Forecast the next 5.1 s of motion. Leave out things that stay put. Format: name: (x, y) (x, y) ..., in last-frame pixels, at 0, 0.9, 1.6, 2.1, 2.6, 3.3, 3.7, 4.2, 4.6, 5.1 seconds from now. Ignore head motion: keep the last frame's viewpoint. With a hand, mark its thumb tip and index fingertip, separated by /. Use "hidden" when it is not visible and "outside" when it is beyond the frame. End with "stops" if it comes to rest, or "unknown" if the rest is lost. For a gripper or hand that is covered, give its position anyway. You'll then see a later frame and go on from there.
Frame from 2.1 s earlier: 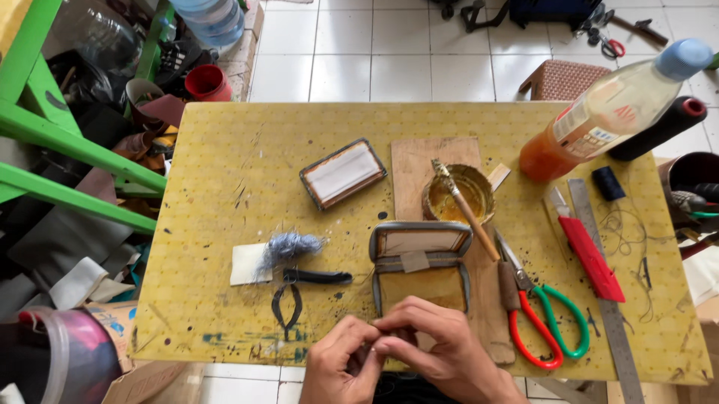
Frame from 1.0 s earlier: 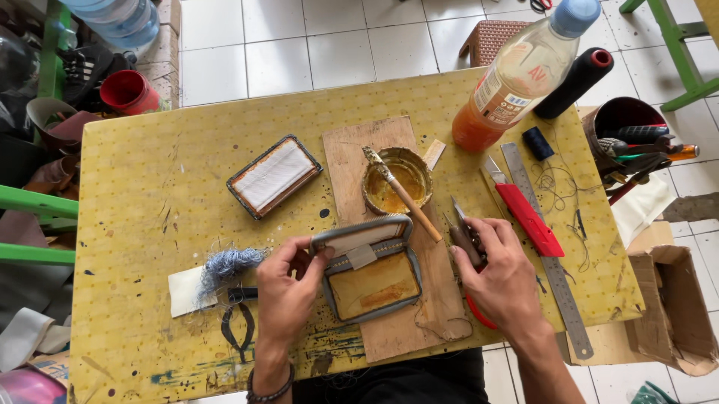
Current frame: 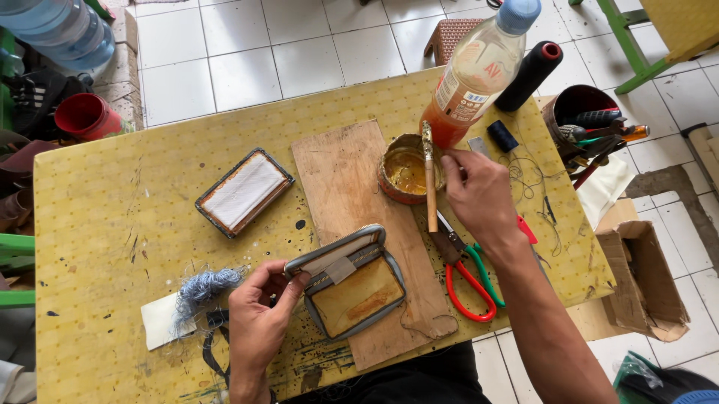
gray zippered wallet shell: (346, 279) (351, 273) (353, 278) (370, 281) (352, 286) (329, 293) (312, 299) (313, 283) stops
accordion wallet insert with white sides: (244, 192) (244, 192) (244, 192) (244, 192) (244, 192) (249, 190) (265, 173) (374, 154) (378, 194) (367, 281)
orange glue can: (410, 169) (411, 168) (415, 161) (429, 134) (392, 152) stops
wooden-handled glue brush: (430, 177) (435, 175) (439, 168) (437, 147) (412, 160) stops
plastic bottle of amber glue with blue cap: (472, 82) (491, 52) (485, 59) stops
left hand: (306, 277)/(302, 269) (304, 276)/(300, 265) (308, 272)/(307, 263) (334, 270)/(327, 254) (330, 282)/(318, 259) (318, 276)/(316, 271) (312, 281)/(310, 272) (298, 291)/(289, 274) (336, 286)/(331, 265) (352, 307)/(345, 276)
right hand: (446, 160)/(443, 155) (455, 90)/(511, 51) (448, 150)/(438, 138) (470, 120)/(467, 118) (305, 169)/(302, 151) (276, 187)/(287, 168) (296, 157)/(305, 148) (418, 156)/(429, 151) (414, 218)/(430, 214) (427, 332)/(421, 306)

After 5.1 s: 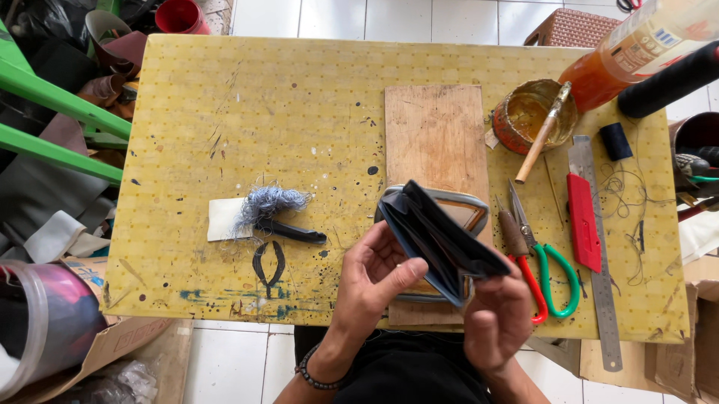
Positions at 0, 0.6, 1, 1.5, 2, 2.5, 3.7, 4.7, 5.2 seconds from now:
accordion wallet insert with white sides: (444, 242) (443, 266) (435, 270) (430, 275) (433, 276) (426, 274) (446, 298) (427, 284) (427, 286)
left hand: (424, 262)/(420, 232) (428, 292)/(409, 239) (407, 300)/(402, 247) (404, 306)/(397, 245) (412, 303)/(407, 253) (418, 289)/(411, 253) (385, 267)/(392, 244) (364, 265)/(368, 269) (363, 267)/(368, 272)
right hand: (485, 313)/(481, 287) (488, 272)/(496, 255) (485, 269)/(487, 257) (486, 279)/(484, 265) (486, 284)/(487, 271) (471, 291)/(472, 278) (476, 279)/(464, 274) (495, 281)/(490, 260) (494, 281)/(488, 261)

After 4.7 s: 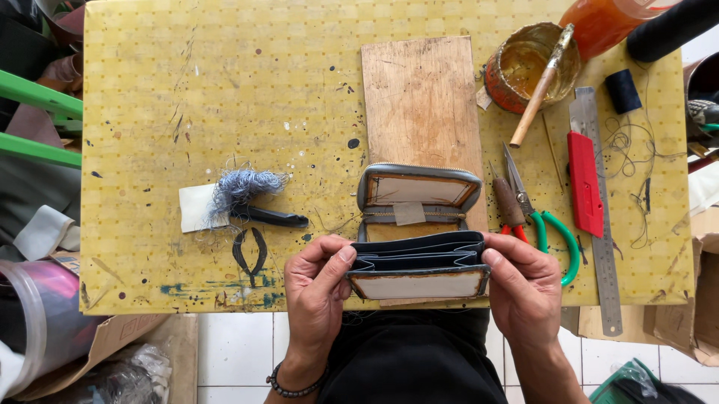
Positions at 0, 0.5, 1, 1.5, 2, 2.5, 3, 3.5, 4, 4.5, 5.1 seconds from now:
gray zippered wallet shell: (417, 211) (417, 211) (417, 211) (411, 210) (415, 219) (420, 227) (413, 227) (416, 226) (419, 226) (420, 225) (425, 218)
accordion wallet insert with white sides: (418, 266) (418, 267) (431, 257) (460, 244) (453, 240) (436, 229) (433, 224) (433, 222) (430, 221) (418, 211) (415, 206)
left hand: (348, 250)/(354, 253) (348, 251)/(354, 257) (371, 255)/(377, 246) (369, 183)/(370, 180) (368, 225)/(365, 214) (359, 204)/(369, 198) (357, 205)/(369, 201) (356, 207)/(367, 202) (366, 211)/(368, 203) (357, 204)/(358, 201) (364, 181)/(376, 181)
right hand: (491, 257)/(485, 234) (490, 257)/(484, 236) (462, 277)/(467, 219) (476, 255)/(514, 198) (467, 248)/(495, 213) (447, 245)/(478, 213) (443, 236)/(477, 208) (441, 235)/(475, 209) (440, 236)/(472, 207) (466, 237)/(478, 197) (459, 226)/(471, 199)

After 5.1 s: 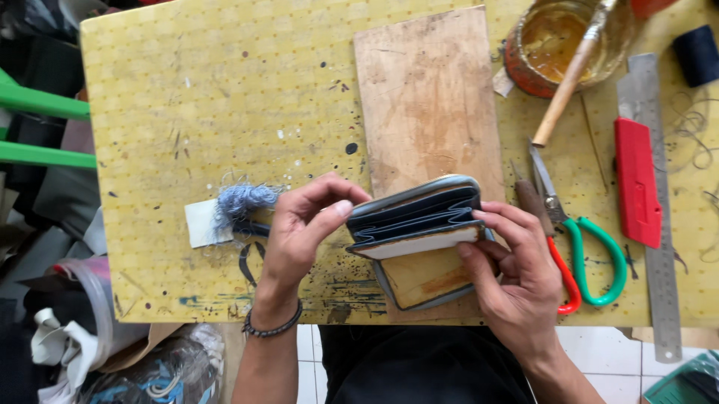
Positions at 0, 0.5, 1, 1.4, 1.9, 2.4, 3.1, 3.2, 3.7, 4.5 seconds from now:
gray zippered wallet shell: (420, 245) (418, 246) (419, 246) (414, 249) (416, 247) (425, 245) (421, 265) (422, 264) (425, 262) (429, 257)
accordion wallet insert with white sides: (416, 224) (417, 228) (417, 226) (413, 227) (409, 229) (426, 221) (407, 261) (408, 258) (406, 249) (424, 243)
left hand: (350, 206)/(366, 203) (387, 214)/(380, 208) (345, 201)/(359, 197) (355, 223)/(357, 201) (376, 211)/(376, 208) (438, 199)/(430, 195) (448, 213)/(434, 228) (445, 208)/(436, 225) (451, 204)/(444, 216) (451, 213)/(449, 208)
right hand: (467, 246)/(479, 216) (467, 241)/(480, 215) (463, 237)/(479, 213) (466, 237)/(486, 216) (460, 250)/(472, 231) (460, 246)/(473, 224) (466, 243)/(464, 228) (468, 240)/(464, 225) (458, 231)/(460, 223) (460, 221)/(462, 218)

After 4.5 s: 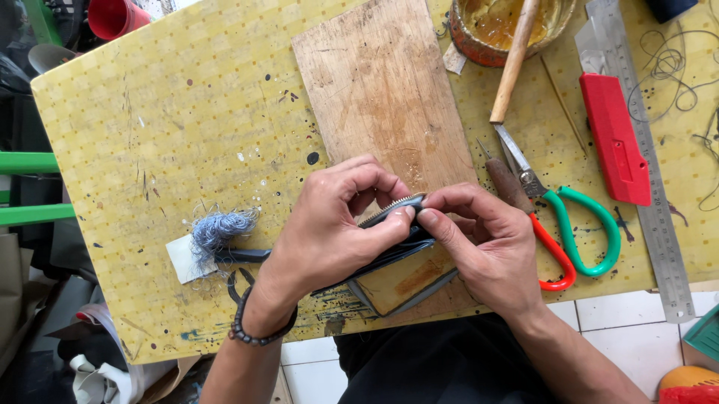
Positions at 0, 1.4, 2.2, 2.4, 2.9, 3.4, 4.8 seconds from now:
gray zippered wallet shell: (395, 260) (375, 265) (353, 323) (360, 324) (374, 308) (372, 313) (356, 316)
accordion wallet insert with white sides: (388, 247) (366, 248) (364, 299) (377, 297) (396, 279) (398, 278) (396, 290)
left hand: (407, 212)/(405, 207) (290, 267)/(298, 260) (317, 308)/(330, 301) (339, 321)/(347, 307) (360, 324)/(365, 312) (353, 325)/(361, 312) (333, 333)/(346, 317)
right hand: (424, 217)/(426, 212) (431, 200)/(436, 184) (366, 326)/(369, 304) (360, 350)/(376, 310) (372, 329)/(386, 318) (392, 325)/(395, 326) (402, 333)/(408, 325)

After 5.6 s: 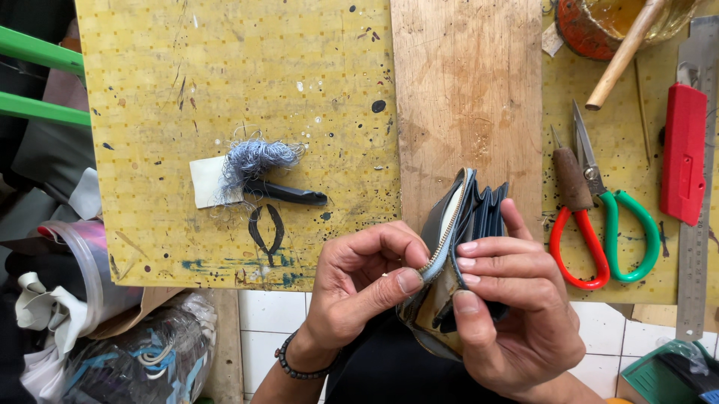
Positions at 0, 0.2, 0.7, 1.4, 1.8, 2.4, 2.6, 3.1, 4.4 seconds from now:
gray zippered wallet shell: (438, 265) (437, 265) (442, 265) (437, 249) (426, 255) (440, 231) (440, 232) (446, 230) (448, 230)
accordion wallet insert with white sides: (477, 241) (477, 235) (480, 235) (475, 236) (428, 260) (447, 215) (446, 212) (445, 209) (455, 206)
left hand: (416, 277)/(424, 267) (420, 281)/(426, 269) (423, 278)/(430, 269) (425, 285)/(411, 266) (383, 245)/(383, 237) (427, 198)/(423, 187) (429, 190)/(422, 186) (442, 185)/(438, 178) (410, 184)/(417, 175)
right hand: (468, 291)/(473, 285) (456, 293)/(462, 286) (446, 296)/(458, 293) (442, 320)/(428, 284) (458, 222)/(460, 203) (448, 198)/(452, 179) (452, 192)/(470, 168) (475, 192)/(498, 150) (471, 192)/(499, 153)

